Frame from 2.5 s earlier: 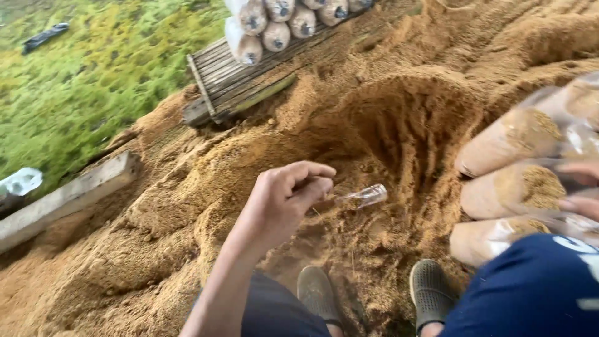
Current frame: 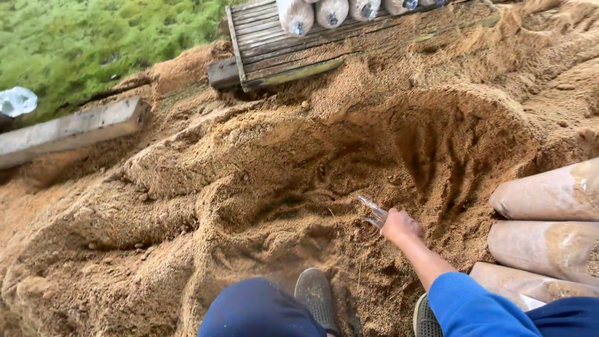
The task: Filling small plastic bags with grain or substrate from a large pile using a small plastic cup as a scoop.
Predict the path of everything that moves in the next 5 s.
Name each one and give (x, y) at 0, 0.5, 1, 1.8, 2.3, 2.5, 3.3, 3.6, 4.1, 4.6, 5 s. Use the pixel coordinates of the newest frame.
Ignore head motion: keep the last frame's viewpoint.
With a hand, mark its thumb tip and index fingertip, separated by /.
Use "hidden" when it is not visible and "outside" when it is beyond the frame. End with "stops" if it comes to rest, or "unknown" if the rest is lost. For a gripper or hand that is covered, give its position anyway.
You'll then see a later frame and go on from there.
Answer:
clear plastic scoop cup: (374, 212) (377, 218) (372, 217) (389, 228) (407, 239) stops
small clear plastic bag: hidden hidden hidden (329, 185) (293, 180) (303, 186) (350, 206) (351, 196) (348, 176) (328, 182) (323, 187)
right hand: (387, 231)/(392, 220) (383, 235)/(391, 227) (378, 228)/(385, 210) (354, 185)/(328, 196) (324, 222)/(324, 219) (334, 212)/(335, 212) (355, 184)/(362, 194) (365, 176)/(371, 190) (357, 162)/(363, 167) (343, 201)/(342, 205) (318, 206)/(324, 183)

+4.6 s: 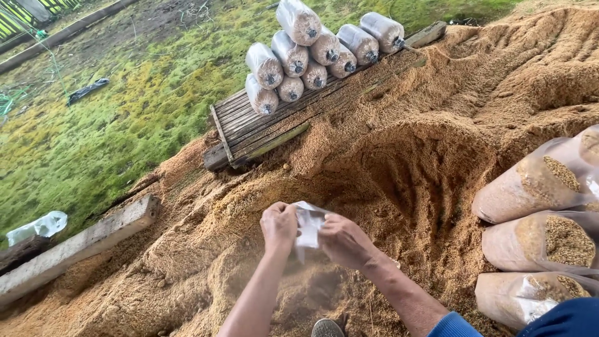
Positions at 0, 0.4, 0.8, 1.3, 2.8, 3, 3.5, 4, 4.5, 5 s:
clear plastic scoop cup: (375, 261) (375, 261) (375, 261) hidden (370, 252) (375, 229) (383, 193) (373, 176) (366, 167) (360, 173)
small clear plastic bag: (308, 227) (303, 233) (296, 241) (294, 207) (247, 212) (254, 212) (266, 212) (274, 222) (291, 213) (301, 216)
left hand: (291, 212)/(297, 216) (290, 209)/(296, 213) (285, 216)/(291, 217) (321, 241)/(316, 238) (217, 218)/(226, 211) (224, 222)/(233, 212) (244, 220)/(246, 207) (253, 239)/(255, 218) (275, 226)/(279, 214) (281, 228)/(290, 216)
right hand: (326, 241)/(325, 244) (300, 251)/(301, 229) (310, 266)/(301, 250) (317, 249)/(326, 237) (380, 271)/(386, 260) (379, 248)/(388, 243) (382, 201)/(389, 198) (371, 184)/(376, 176) (370, 180)/(377, 170) (373, 187)/(362, 175)

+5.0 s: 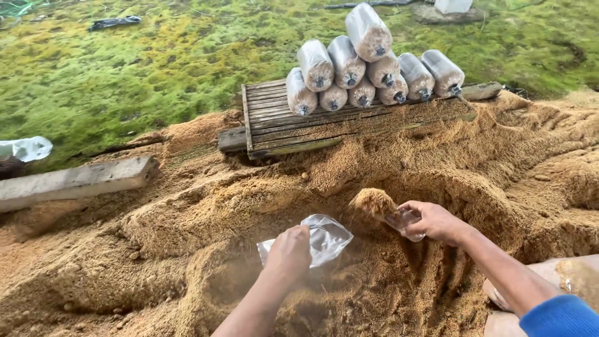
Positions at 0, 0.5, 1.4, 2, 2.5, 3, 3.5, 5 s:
clear plastic scoop cup: (393, 216) (354, 238) (310, 206) (353, 330) (316, 319) (271, 317) (253, 316) (262, 272)
small clear plastic bag: (318, 242) (290, 252) (268, 250) (182, 279) (144, 284) (140, 272) (153, 267) (259, 292)
left hand: (293, 248)/(306, 237) (312, 249)/(316, 249) (261, 243)/(256, 227) (142, 294)/(151, 249) (110, 307)/(115, 262) (115, 302)/(115, 253) (123, 294)/(128, 251) (247, 295)/(246, 270)
right hand: (405, 237)/(394, 219) (381, 250)/(370, 235) (329, 237)/(332, 202) outside/(368, 324) (326, 336)/(329, 320) (279, 328)/(274, 313) (257, 332)/(254, 315) (292, 261)/(280, 261)

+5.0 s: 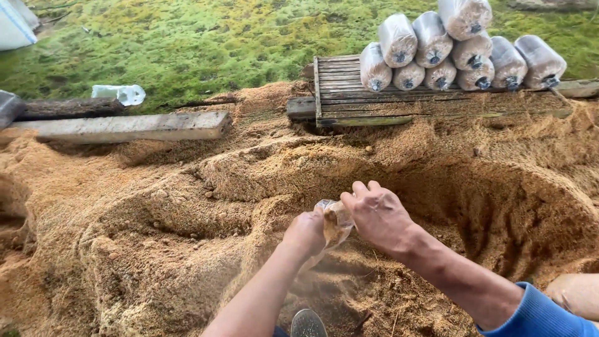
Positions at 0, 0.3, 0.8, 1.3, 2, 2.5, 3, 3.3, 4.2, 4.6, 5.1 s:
clear plastic scoop cup: (339, 215) (333, 219) (358, 232) (362, 267) (296, 260) (324, 238) (401, 197) (370, 216) (388, 290) (374, 299) (318, 289)
small clear plastic bag: (328, 236) (321, 236) (292, 208) (280, 181) (273, 183) (287, 203) (340, 215) (358, 233) (315, 202) (303, 182) (299, 173)
left hand: (319, 235)/(317, 216) (318, 233)/(315, 218) (279, 209)/(281, 202) (261, 202)/(264, 166) (260, 198)/(256, 166) (275, 212)/(275, 177) (324, 230)/(328, 196) (347, 236)/(346, 207) (295, 203)/(302, 180) (280, 193)/(290, 159) (282, 188)/(286, 159)
right hand: (369, 210)/(356, 209) (356, 208)/(340, 206) (379, 254)/(378, 237) (377, 276)/(373, 263) (307, 265)/(304, 259) (332, 256)/(327, 238) (417, 218)/(413, 193) (405, 223)/(396, 213) (416, 301)/(406, 292) (388, 309)/(383, 300) (327, 297)/(325, 293)

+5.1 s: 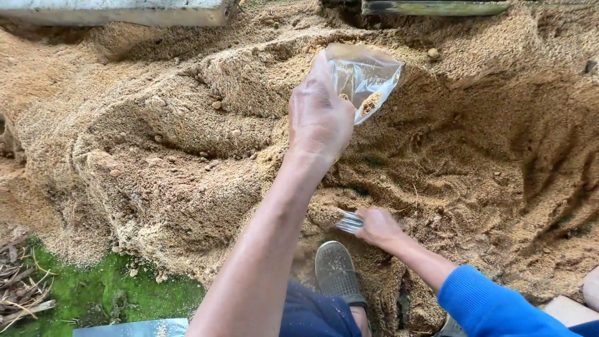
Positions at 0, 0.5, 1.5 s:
clear plastic scoop cup: (350, 222) (337, 211) (501, 177)
small clear plastic bag: (362, 86) (365, 107) (436, 179)
left hand: (333, 109)/(344, 61) (334, 126)/(334, 62) (407, 184)/(420, 141)
right hand: (360, 232)/(357, 226) (342, 226)/(338, 204) (539, 207)/(523, 178)

